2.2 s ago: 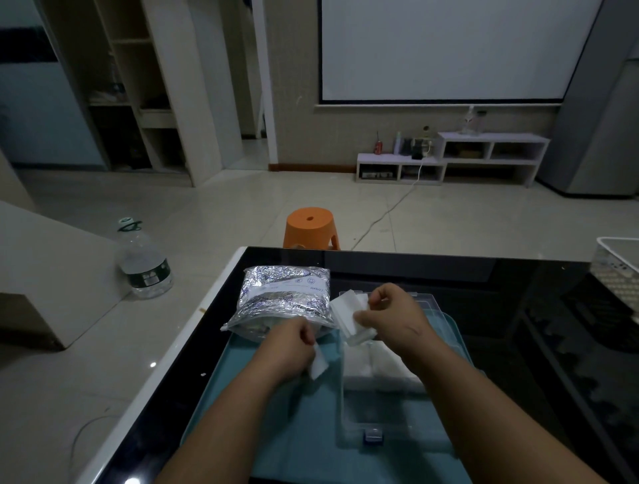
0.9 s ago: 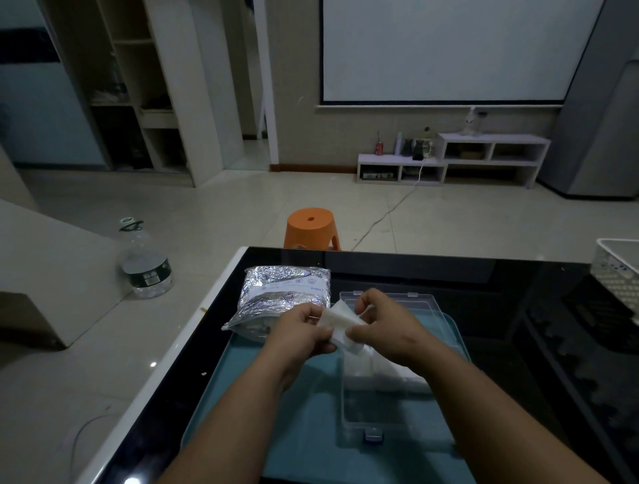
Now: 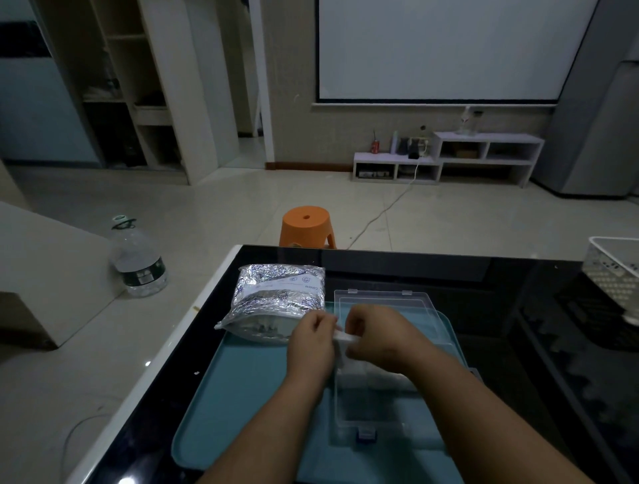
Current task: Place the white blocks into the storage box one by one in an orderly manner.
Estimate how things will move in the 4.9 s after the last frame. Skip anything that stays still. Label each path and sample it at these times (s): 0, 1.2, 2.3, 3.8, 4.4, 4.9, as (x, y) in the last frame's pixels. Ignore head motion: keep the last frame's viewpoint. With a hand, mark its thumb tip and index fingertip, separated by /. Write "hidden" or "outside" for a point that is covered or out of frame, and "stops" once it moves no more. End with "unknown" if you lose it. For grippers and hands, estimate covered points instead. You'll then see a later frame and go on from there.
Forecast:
stack of white cotton pads: (343, 337) (400, 318) (446, 361) hidden (437, 365) (437, 365)
left hand: (333, 315)/(341, 325) (387, 314)/(378, 313) (428, 350)/(439, 347) (322, 304)/(322, 292) (236, 312)/(225, 323) (238, 323)/(237, 326)
right hand: (348, 347)/(344, 330) (410, 318)/(416, 312) (452, 358)/(444, 339) (371, 319)/(363, 309) (314, 334)/(310, 321) (313, 336)/(308, 330)

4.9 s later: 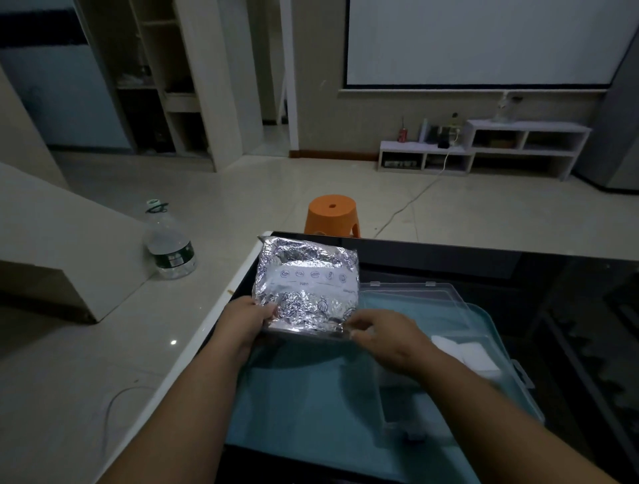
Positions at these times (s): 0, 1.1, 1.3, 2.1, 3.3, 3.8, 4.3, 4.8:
stack of white cotton pads: hidden (348, 394) (348, 394) (348, 394) (347, 392) (345, 390) (345, 319) (343, 293)
bunch of white cotton pads: hidden (306, 350) (306, 350) (312, 329) stops
left hand: (274, 309)/(274, 311) (284, 292)/(283, 305) (283, 287)/(283, 307) (279, 294)/(243, 274) (338, 419)/(344, 368) (330, 378)/(341, 365) (342, 333)/(345, 323) (337, 293)/(351, 290)
right hand: (351, 325)/(344, 319) (344, 315)/(348, 305) (347, 314)/(352, 315) (360, 320)/(354, 316) (364, 360)/(353, 353) (355, 369)/(358, 364) (388, 315)/(378, 295) (389, 307)/(394, 287)

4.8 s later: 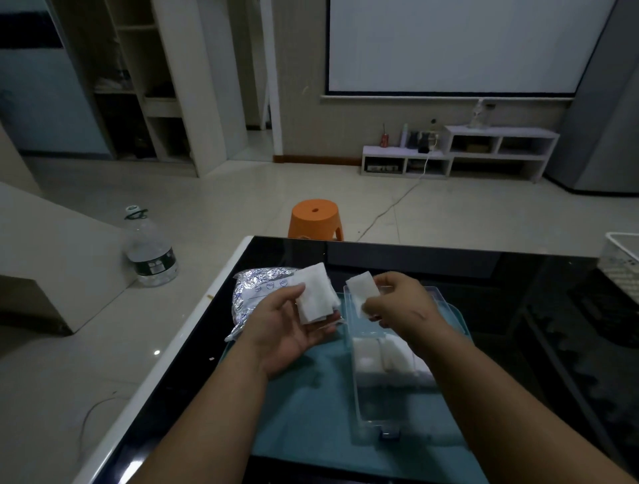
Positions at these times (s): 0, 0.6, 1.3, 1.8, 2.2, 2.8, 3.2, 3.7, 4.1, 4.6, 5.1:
stack of white cotton pads: (316, 293) (332, 298) (347, 314) (360, 367) (364, 363) (378, 360) (371, 360) (371, 359) (368, 355) (393, 342) (367, 352)
left hand: (310, 294)/(325, 291) (334, 312)/(327, 297) (344, 321)/(350, 318) (343, 342)/(351, 333) (339, 326)/(345, 333) (355, 330)/(356, 326) (353, 330)/(359, 341) (346, 327)/(356, 339) (341, 338)/(353, 341) (347, 350)/(363, 354) (346, 324)/(353, 327)
right hand: (362, 306)/(366, 286) (346, 296)/(343, 298) (359, 329)/(358, 322) (367, 382)/(361, 362) (353, 370)/(364, 363) (367, 370)/(366, 350) (358, 368)/(359, 344) (364, 370)/(365, 358) (374, 365)/(367, 352) (398, 356)/(396, 341) (363, 367)/(362, 351)

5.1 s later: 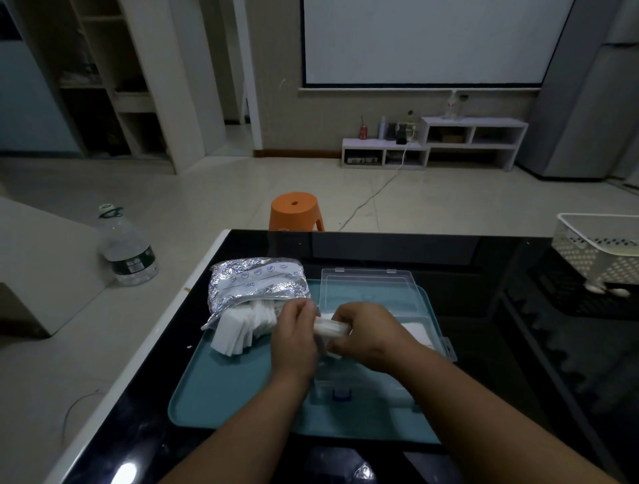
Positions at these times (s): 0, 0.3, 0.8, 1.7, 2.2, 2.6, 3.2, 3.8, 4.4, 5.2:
silver foil bag: (258, 282) (258, 282) (258, 282) (258, 282) (258, 282) (258, 282) (258, 282) (258, 282) (252, 282) (243, 274)
stack of white cotton pads: (330, 328) (333, 332) (340, 301) (412, 307) (418, 328) stops
left hand: (313, 305)/(321, 308) (313, 311)/(324, 322) (328, 305)/(320, 288) (401, 305)/(400, 303) (406, 322)/(410, 319) (410, 325)/(406, 312) (388, 310)/(389, 306) (291, 300)/(291, 298) (218, 305)/(215, 298) (225, 292)/(223, 294)
right hand: (330, 343)/(329, 329) (322, 339)/(326, 326) (346, 307)/(347, 306) (417, 309)/(416, 306) (420, 326)/(423, 318) (426, 328)/(423, 321) (421, 315)/(416, 311) (324, 310)/(321, 292) (296, 295)/(301, 290) (289, 294)/(289, 295)

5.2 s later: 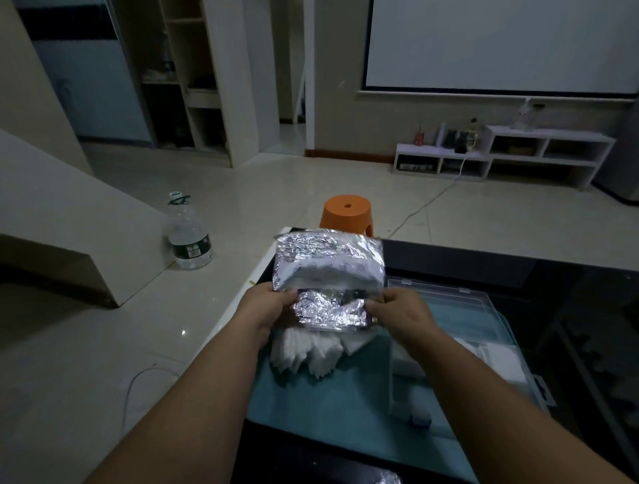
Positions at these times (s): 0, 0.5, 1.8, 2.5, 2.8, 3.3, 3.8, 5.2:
silver foil bag: (329, 278) (334, 271) (344, 281) stops
stack of white cotton pads: (291, 348) (291, 348) (294, 350) (302, 309) (325, 295) (346, 293) (352, 291) (386, 310)
left hand: (297, 292)/(294, 294) (294, 308)/(291, 302) (314, 364)/(308, 317) (288, 299)/(310, 287) (317, 293)/(321, 274) (336, 301)/(342, 269) (338, 298)/(334, 270) (372, 310)/(388, 294)
right hand: (363, 303)/(362, 303) (370, 291)/(371, 291) (364, 317)/(360, 306) (361, 308)/(358, 298) (356, 276)/(352, 281) (352, 293)/(358, 286) (361, 292)/(364, 284) (396, 325)/(398, 314)

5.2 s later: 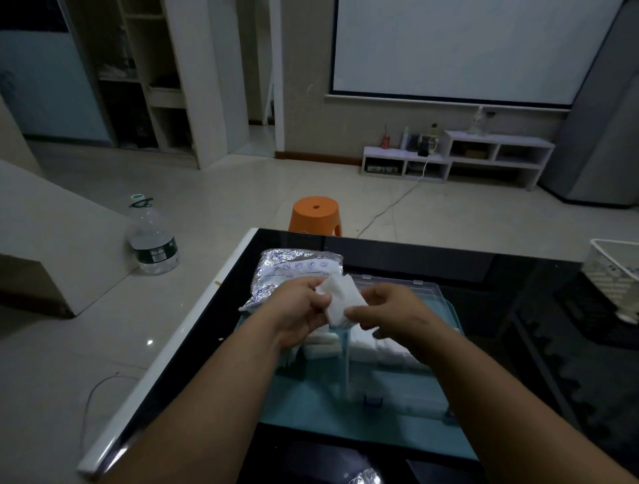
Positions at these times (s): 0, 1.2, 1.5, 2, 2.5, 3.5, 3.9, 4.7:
stack of white cotton pads: (341, 300) (359, 341) (358, 342) (369, 315) (372, 336) (368, 376) stops
left hand: (327, 301)/(342, 285) (341, 320)/(352, 320) (348, 337)/(351, 331) (355, 322)/(355, 294) (363, 321)/(351, 321) (353, 360)/(363, 356) (356, 361)/(360, 348) (310, 310)/(301, 300)
right hand: (349, 313)/(351, 303) (350, 360)/(355, 339) (352, 358)/(354, 337) (368, 330)/(381, 309) (374, 330)/(382, 326) (374, 362)/(367, 364) (377, 365)/(368, 354) (384, 340)/(375, 345)

